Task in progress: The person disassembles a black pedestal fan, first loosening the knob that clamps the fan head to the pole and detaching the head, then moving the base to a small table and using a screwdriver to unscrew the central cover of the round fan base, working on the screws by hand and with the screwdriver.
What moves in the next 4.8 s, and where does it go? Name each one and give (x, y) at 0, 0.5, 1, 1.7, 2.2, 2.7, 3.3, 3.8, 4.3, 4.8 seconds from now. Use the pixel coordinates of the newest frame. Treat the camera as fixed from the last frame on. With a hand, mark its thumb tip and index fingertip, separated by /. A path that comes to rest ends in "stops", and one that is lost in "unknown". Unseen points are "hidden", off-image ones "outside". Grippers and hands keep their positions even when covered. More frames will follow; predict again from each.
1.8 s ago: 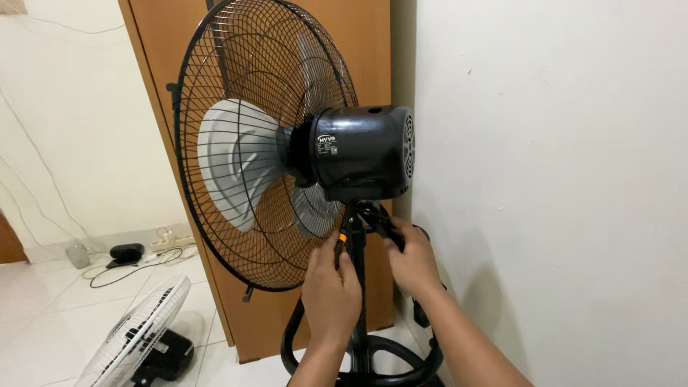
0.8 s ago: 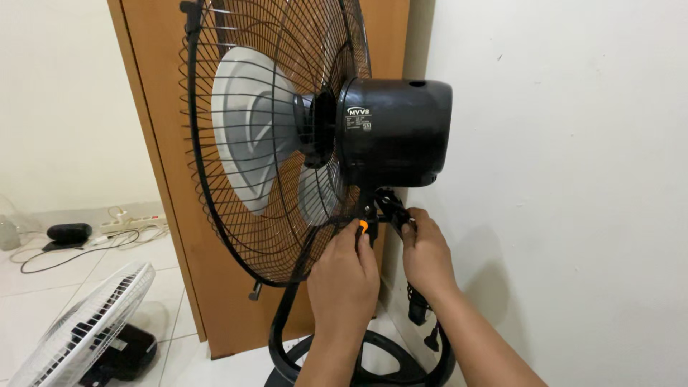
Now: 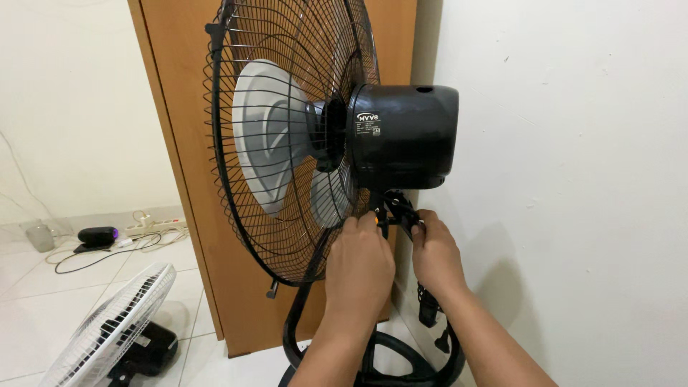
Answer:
left hand: (380, 231)/(373, 223) (377, 233)/(378, 223) (375, 240)/(373, 226) (365, 230)/(366, 222) (371, 220)/(370, 215) (367, 211)/(363, 205) (362, 212)/(363, 208) (361, 213)/(362, 208) (360, 211)/(360, 204) (362, 229)/(365, 204)

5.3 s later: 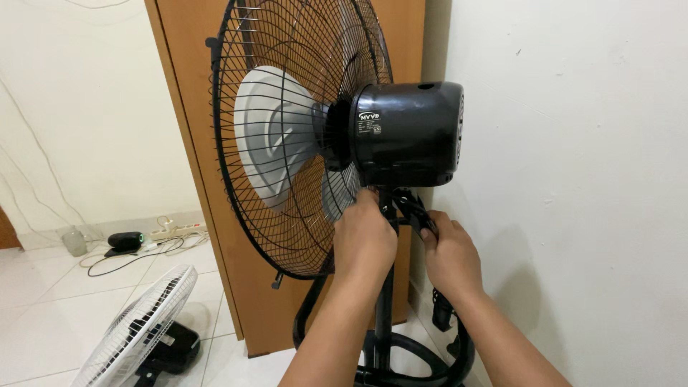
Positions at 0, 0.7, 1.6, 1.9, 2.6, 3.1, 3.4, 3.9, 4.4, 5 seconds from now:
orange and black screwdriver: hidden hidden (394, 237) (380, 229) (402, 251) (402, 249) (396, 249) (395, 244) (398, 236) (409, 228)
left hand: (376, 218)/(373, 203) (378, 228)/(382, 212) (389, 249)/(381, 236) (376, 245)/(381, 238) (352, 275)/(333, 247) (352, 265)/(320, 241) (354, 264)/(323, 240) (354, 264)/(315, 234) (359, 262)/(295, 227) (364, 262)/(306, 230)
right hand: (427, 230)/(431, 214) (425, 232)/(430, 217) (402, 267)/(393, 233) (381, 277)/(380, 231) (393, 246)/(392, 227) (394, 244)/(392, 225) (387, 246)/(390, 224) (389, 246)/(387, 224) (389, 240)/(399, 215) (406, 239)/(405, 211)

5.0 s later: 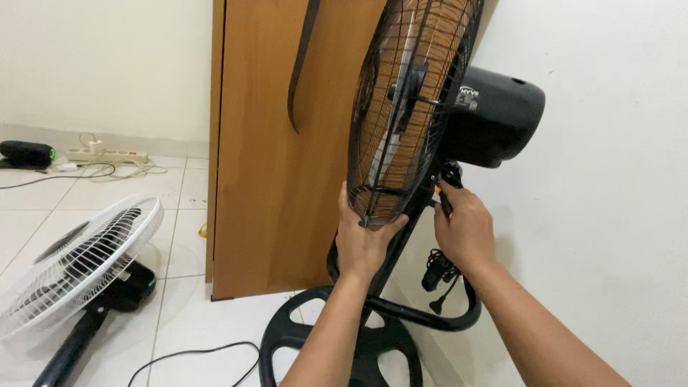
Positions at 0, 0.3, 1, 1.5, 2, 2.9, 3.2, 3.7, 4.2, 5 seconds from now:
orange and black screwdriver: (442, 198) (439, 197) (438, 191) (438, 187) (438, 182) (438, 183) (439, 183) (441, 182) hidden hidden
right hand: (438, 207)/(441, 182) (431, 205)/(440, 182) (434, 203)/(447, 197) (430, 196)/(452, 208) (431, 187)/(453, 212) (431, 183)/(447, 203) (436, 179)/(452, 204) (444, 169)/(438, 195) (438, 196)/(446, 202) (440, 188)/(439, 197)

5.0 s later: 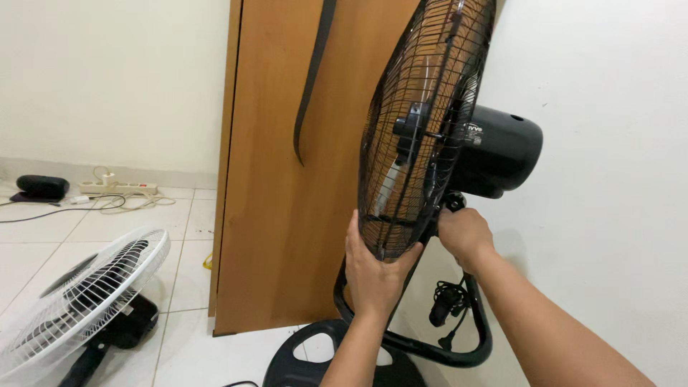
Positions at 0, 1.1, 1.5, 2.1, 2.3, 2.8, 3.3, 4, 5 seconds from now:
orange and black screwdriver: hidden (505, 307) (383, 374) outside outside outside outside outside hidden
white-grille fan head with black neck: (88, 301) (88, 301) (88, 301) (88, 301) (88, 301) (88, 301) (94, 297) outside outside
left hand: (419, 245)/(355, 210) (469, 300)/(457, 300) (295, 312)/(283, 324) outside outside outside outside outside outside
right hand: (445, 218)/(444, 227) (493, 305)/(484, 315) (371, 375)/outside outside outside outside outside outside unknown

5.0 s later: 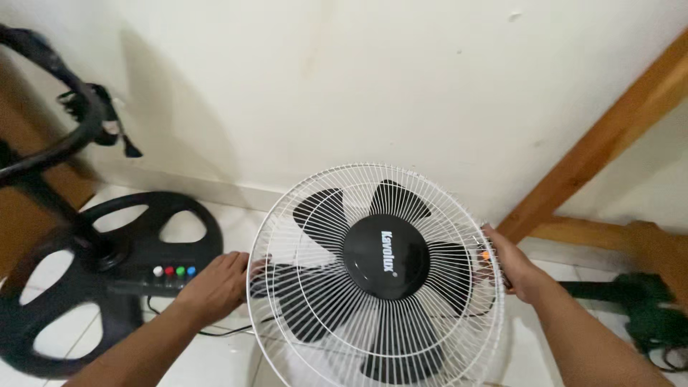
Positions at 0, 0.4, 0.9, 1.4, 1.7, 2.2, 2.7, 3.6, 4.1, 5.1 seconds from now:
orange and black screwdriver: (486, 256) (504, 271) (489, 277) (474, 295) (510, 284) (590, 214) hidden outside hidden hidden
white-grille fan head with black neck: (378, 274) (403, 259) (398, 240) (389, 253) (458, 192) stops
left hand: (250, 292)/(269, 255) (292, 258)/(306, 235) (294, 277)/(305, 243) (291, 282)/(293, 242) (273, 263)/(247, 237) (329, 186)/(312, 162) outside unknown
right hand: (486, 227)/(476, 259) (499, 254)/(488, 283) (493, 271)/(477, 280) (475, 291)/(466, 292) (497, 291)/(493, 289) (541, 223)/(540, 215) unknown

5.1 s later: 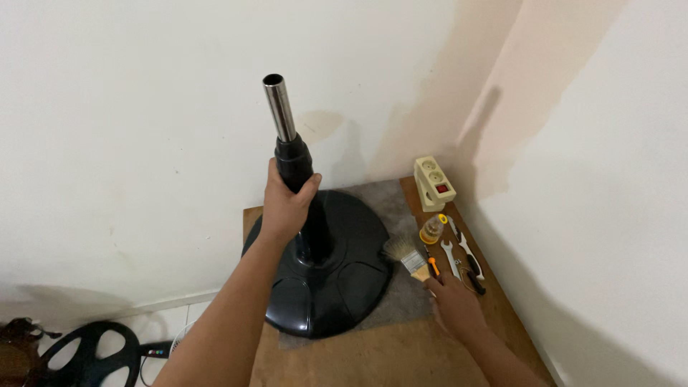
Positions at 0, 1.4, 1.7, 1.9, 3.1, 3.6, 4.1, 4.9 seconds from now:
round black fan base with pole: (314, 254) (316, 248) (314, 247) (316, 250) (326, 241) (322, 227) (324, 219) (302, 226)
wooden-handled paintbrush: (414, 263) (501, 295) (501, 301) (500, 298) (489, 299) stops
left hand: (318, 175)/(299, 165) (316, 172)/(294, 157) (316, 173)/(292, 161) (318, 179)/(290, 163) (136, 205)/(152, 208) (154, 240)/(193, 258) (205, 255)/(203, 278) (251, 201)/(250, 184)
right hand: (433, 300)/(428, 289) (497, 331)/(499, 323) (491, 340)/(500, 335) (489, 330)/(502, 334) (371, 203)/(358, 213) (304, 203)/(304, 216) (311, 196)/(312, 210) (276, 274)/(283, 269)

